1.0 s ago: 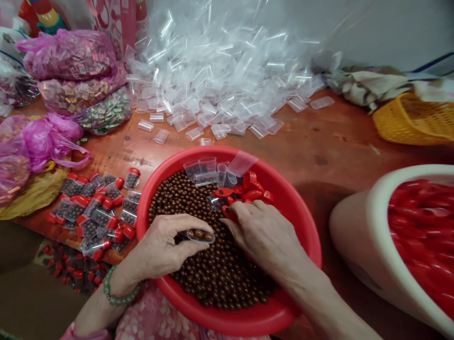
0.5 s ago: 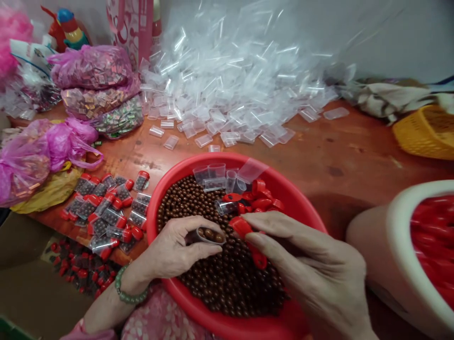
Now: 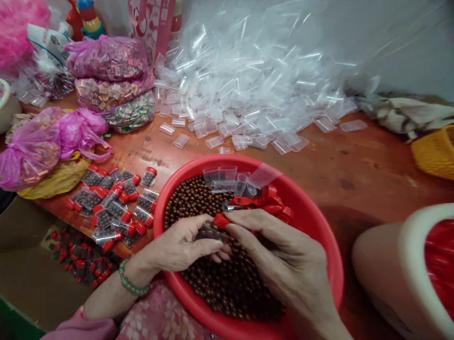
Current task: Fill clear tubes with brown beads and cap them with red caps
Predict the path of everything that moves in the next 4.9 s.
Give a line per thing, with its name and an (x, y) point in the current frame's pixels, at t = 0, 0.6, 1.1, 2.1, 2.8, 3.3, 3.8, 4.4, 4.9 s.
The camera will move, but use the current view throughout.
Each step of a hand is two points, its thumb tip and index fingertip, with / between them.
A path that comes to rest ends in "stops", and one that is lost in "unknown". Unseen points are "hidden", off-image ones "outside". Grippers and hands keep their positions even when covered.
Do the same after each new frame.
clear plastic tube: (211, 233) (207, 229) (208, 227) (195, 225) (198, 225) (195, 223) (270, 198) (197, 256) (183, 245)
red plastic cap: (222, 221) (224, 222) (222, 215) (201, 219) (205, 220) (201, 215) (283, 182) (219, 210) (185, 224)
left hand: (233, 246)/(230, 241) (219, 246)/(222, 231) (224, 246)/(222, 233) (219, 232)/(215, 232) (222, 231)/(220, 231) (218, 233)/(221, 234) (190, 198)/(207, 202) (193, 224)/(208, 214) (167, 199)/(196, 206)
right hand: (230, 228)/(223, 223) (235, 227)/(227, 225) (230, 217)/(223, 214) (202, 239)/(197, 218) (219, 223)/(217, 205) (192, 235)/(194, 202) (222, 213)/(245, 177) (196, 254)/(186, 226) (199, 240)/(193, 205)

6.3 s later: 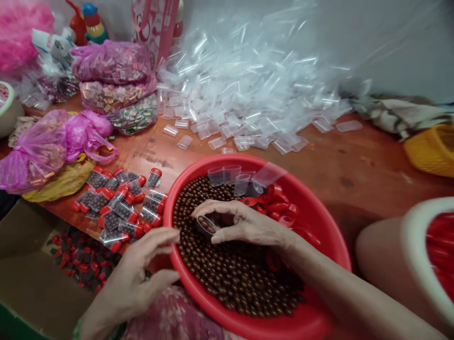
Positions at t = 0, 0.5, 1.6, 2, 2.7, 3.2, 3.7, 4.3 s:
clear plastic tube: (207, 225) (238, 230) (231, 225) (243, 235) (234, 232) (230, 235) (233, 235) (229, 237)
red plastic cap: hidden hidden (291, 227) (274, 242) (270, 234) (250, 225) (267, 240) (240, 226)
left hand: (174, 265)/(176, 235) (238, 240)/(244, 229) (247, 235)/(241, 228) (275, 247)/(254, 236) (269, 245)/(248, 234) (252, 248)/(247, 246) (246, 247)/(252, 243) (247, 248)/(248, 245)
right hand: (208, 239)/(195, 221) (255, 243)/(228, 217) (288, 226)/(280, 227) (287, 206)/(271, 211) (270, 236)/(261, 209) (258, 233)/(245, 224) (272, 242)/(266, 242) (247, 231)/(240, 222)

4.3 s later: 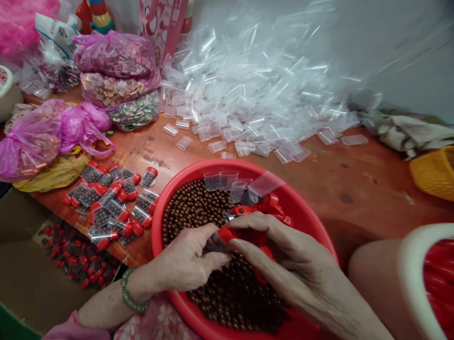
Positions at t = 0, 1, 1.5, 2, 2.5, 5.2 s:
red plastic cap: (227, 235) (226, 235) (217, 239) (227, 235) (221, 230) hidden
left hand: (233, 258)/(235, 255) (231, 259)/(236, 255) (228, 266)/(228, 263) (242, 253)/(243, 253) (242, 257)/(245, 247) unknown
right hand: (234, 241)/(227, 231) (231, 242)/(226, 226) (228, 251)/(214, 243) (235, 240)/(240, 196) (210, 245)/(219, 205) (229, 189)/(236, 183)

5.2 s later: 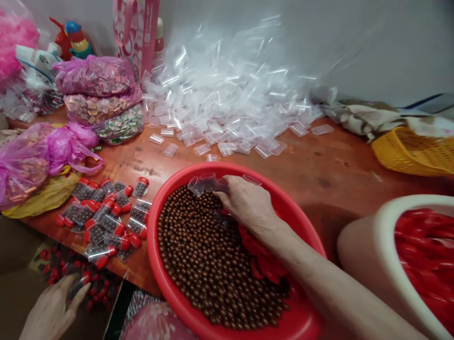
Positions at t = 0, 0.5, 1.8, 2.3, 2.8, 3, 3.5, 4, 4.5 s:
clear plastic tube: hidden hidden (203, 241) (203, 242) (199, 237) (203, 241) (209, 255) (201, 248) (194, 244)
red plastic cap: hidden hidden hidden hidden (239, 224) (239, 225) (259, 241) (236, 262) (238, 248)
right hand: (217, 192)/(222, 186) (211, 219)/(196, 220) (213, 255)/(192, 239) (248, 236)/(234, 223) (255, 249)/(243, 248) (252, 247)/(240, 243) (270, 247)/(269, 235) (240, 270)/(233, 233) (244, 257)/(238, 235)

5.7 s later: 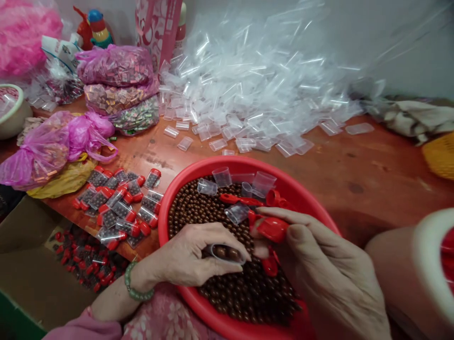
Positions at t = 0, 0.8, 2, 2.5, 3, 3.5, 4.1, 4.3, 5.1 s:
clear plastic tube: (223, 253) (222, 237) (208, 231) (153, 279) hidden hidden hidden hidden hidden
red plastic cap: (272, 229) (235, 229) (212, 221) (166, 262) hidden hidden hidden hidden hidden
clear plastic tube: (207, 187) (207, 187) (207, 187) (207, 187) (207, 187) (206, 197) (205, 212) (214, 215) (220, 223)
left hand: (249, 268)/(252, 268) (254, 255)/(266, 251) (245, 240)/(229, 248) (160, 253)/(172, 263) (140, 266)/(146, 256) (196, 201)/(205, 194) (204, 217)/(201, 188) (217, 223)/(223, 201) (226, 227)/(229, 220)
right hand: (281, 223)/(256, 210) (240, 232)/(226, 226) (205, 240)/(210, 212) (242, 215)/(238, 194) (228, 193)/(224, 191) (212, 199)/(207, 204) (205, 225)/(196, 209) (216, 226)/(211, 225) (253, 224)/(255, 224)

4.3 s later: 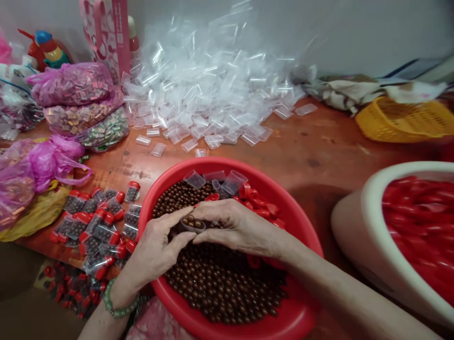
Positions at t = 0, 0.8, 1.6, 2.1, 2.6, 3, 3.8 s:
clear plastic tube: (192, 224) (198, 231) (197, 240) (194, 233) (189, 232) (191, 235) (202, 227)
red plastic cap: hidden (226, 214) (243, 232) (217, 258) (214, 257) (211, 255) (239, 215)
left hand: (193, 234)/(197, 208) (202, 237)/(204, 228) (215, 248)/(213, 239) (215, 242)/(205, 231) (220, 253)/(198, 231) (210, 253)/(202, 237) (211, 237)/(216, 231)
right hand: (191, 239)/(189, 237) (232, 222)/(234, 221) (242, 208)/(237, 205) (223, 246)/(199, 222) unknown

